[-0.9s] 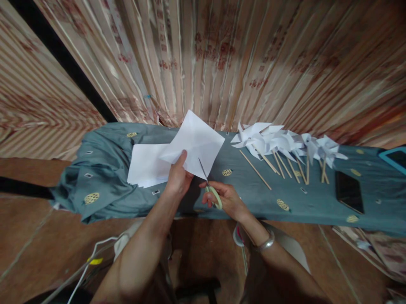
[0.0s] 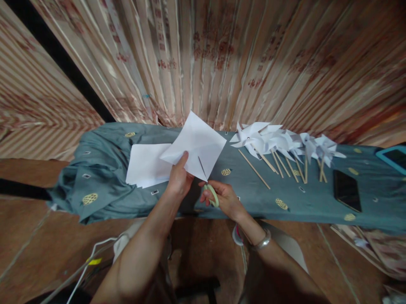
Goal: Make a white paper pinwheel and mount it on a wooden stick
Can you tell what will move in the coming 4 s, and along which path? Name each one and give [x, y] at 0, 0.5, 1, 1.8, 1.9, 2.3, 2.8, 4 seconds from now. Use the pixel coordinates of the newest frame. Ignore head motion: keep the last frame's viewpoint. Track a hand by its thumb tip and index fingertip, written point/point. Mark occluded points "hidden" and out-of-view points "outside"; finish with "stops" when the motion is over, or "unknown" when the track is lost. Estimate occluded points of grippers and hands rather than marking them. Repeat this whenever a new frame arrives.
creased white paper square: [195, 146] [197, 147] [198, 148] [199, 148] [199, 148] [199, 149] [198, 157] [201, 150]
scissors with pale green handles: [208, 184] [209, 183] [210, 183] [211, 183] [211, 183] [210, 183] [258, 175] [235, 175]
left hand: [188, 152]/[193, 149] [191, 152]/[194, 150] [193, 152]/[194, 150] [195, 152]/[195, 151] [195, 152]/[195, 152] [192, 153]/[194, 150] [192, 157]/[192, 152] [199, 154]/[193, 147]
right hand: [200, 192]/[198, 188] [200, 192]/[200, 189] [202, 190]/[202, 189] [204, 189]/[201, 189] [203, 189]/[201, 190] [203, 188]/[201, 191] [249, 184]/[244, 176] [226, 178]/[224, 177]

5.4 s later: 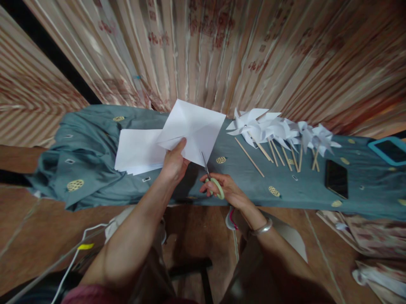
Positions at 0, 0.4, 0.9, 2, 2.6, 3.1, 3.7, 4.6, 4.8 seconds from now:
creased white paper square: [192, 133] [191, 132] [190, 132] [196, 136] [198, 139] [199, 140] [198, 140] [196, 139] [194, 136]
left hand: [187, 139]/[185, 132] [187, 138]/[185, 131] [184, 138]/[183, 131] [192, 141]/[190, 136] [195, 143]/[194, 139] [196, 145]/[196, 143] [196, 145]/[196, 142] [192, 143]/[186, 135] [190, 142]/[182, 134]
right hand: [203, 183]/[201, 185] [201, 185]/[201, 184] [201, 189]/[201, 184] [200, 187]/[202, 181] [201, 185]/[202, 182] [201, 185]/[203, 181] [202, 184]/[205, 182] [214, 178]/[203, 182] [215, 180]/[204, 186]

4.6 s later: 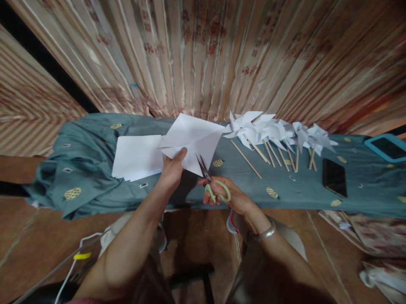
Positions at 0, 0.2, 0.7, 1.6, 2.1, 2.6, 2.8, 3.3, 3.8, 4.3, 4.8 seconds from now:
creased white paper square: [192, 144] [189, 141] [198, 148] [200, 148] [199, 147] [193, 145] [187, 142] [213, 178] [216, 145] [182, 138] [181, 137]
scissors with pale green handles: [209, 180] [209, 182] [210, 179] [210, 177] [209, 177] [210, 181] [226, 183] [240, 156] [245, 152] [220, 165] [204, 179]
left hand: [187, 148]/[182, 140] [185, 147]/[178, 139] [195, 153]/[191, 146] [197, 154]/[191, 147] [196, 153]/[192, 147] [191, 150]/[187, 143] [183, 148]/[179, 140] [205, 175]/[201, 172] [193, 154]/[206, 152] [168, 145]/[174, 139] [166, 142]/[174, 139]
right hand: [209, 182]/[199, 186] [210, 184]/[200, 190] [207, 183]/[206, 191] [201, 186]/[206, 190] [199, 187]/[204, 188] [203, 188]/[204, 191] [226, 187]/[218, 188] [230, 166]/[232, 160] [231, 153]/[234, 153] [212, 168]/[209, 171] [196, 187]/[197, 189]

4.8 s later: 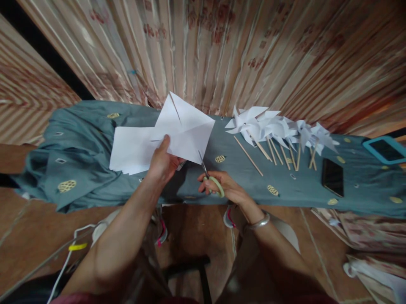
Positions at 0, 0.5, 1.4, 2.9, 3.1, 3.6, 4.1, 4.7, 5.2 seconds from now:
creased white paper square: [184, 130] [184, 131] [183, 130] [188, 135] [188, 135] [193, 140] [192, 139] [194, 141] [195, 142]
left hand: [168, 135]/[177, 132] [169, 136]/[178, 135] [167, 136]/[174, 133] [174, 140]/[180, 139] [173, 140]/[181, 139] [180, 142]/[185, 142] [178, 142]/[185, 142] [182, 143]/[185, 142] [182, 144]/[186, 143]

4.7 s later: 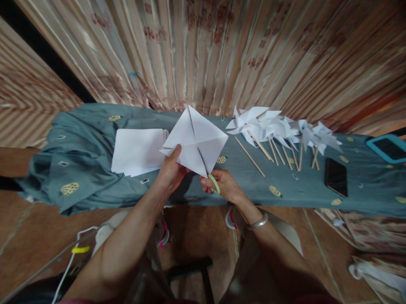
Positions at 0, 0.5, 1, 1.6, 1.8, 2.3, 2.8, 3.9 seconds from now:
creased white paper square: [195, 143] [195, 143] [194, 143] [204, 163] [209, 169] [214, 145] [182, 135] [186, 137]
scissors with pale green handles: [208, 173] [208, 173] [208, 175] [248, 155] [238, 161] [236, 154] [214, 172] [206, 177]
left hand: [182, 144]/[186, 144] [183, 145]/[187, 144] [180, 145]/[185, 144] [190, 154]/[191, 153] [197, 157]/[195, 155] [199, 146]/[207, 144] [171, 137]/[174, 130] [175, 138]/[179, 134]
right hand: [197, 182]/[201, 184] [196, 183]/[202, 184] [197, 183]/[201, 185] [236, 158]/[235, 157] [225, 170]/[227, 167] [221, 156]/[223, 153] [207, 175]/[205, 178] [198, 184]/[198, 187]

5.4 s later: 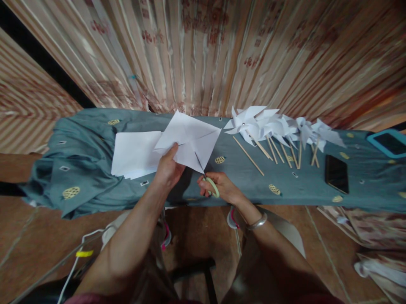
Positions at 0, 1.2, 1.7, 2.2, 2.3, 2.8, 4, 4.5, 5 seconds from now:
left hand: [178, 144]/[181, 138] [182, 145]/[185, 143] [183, 145]/[184, 144] stops

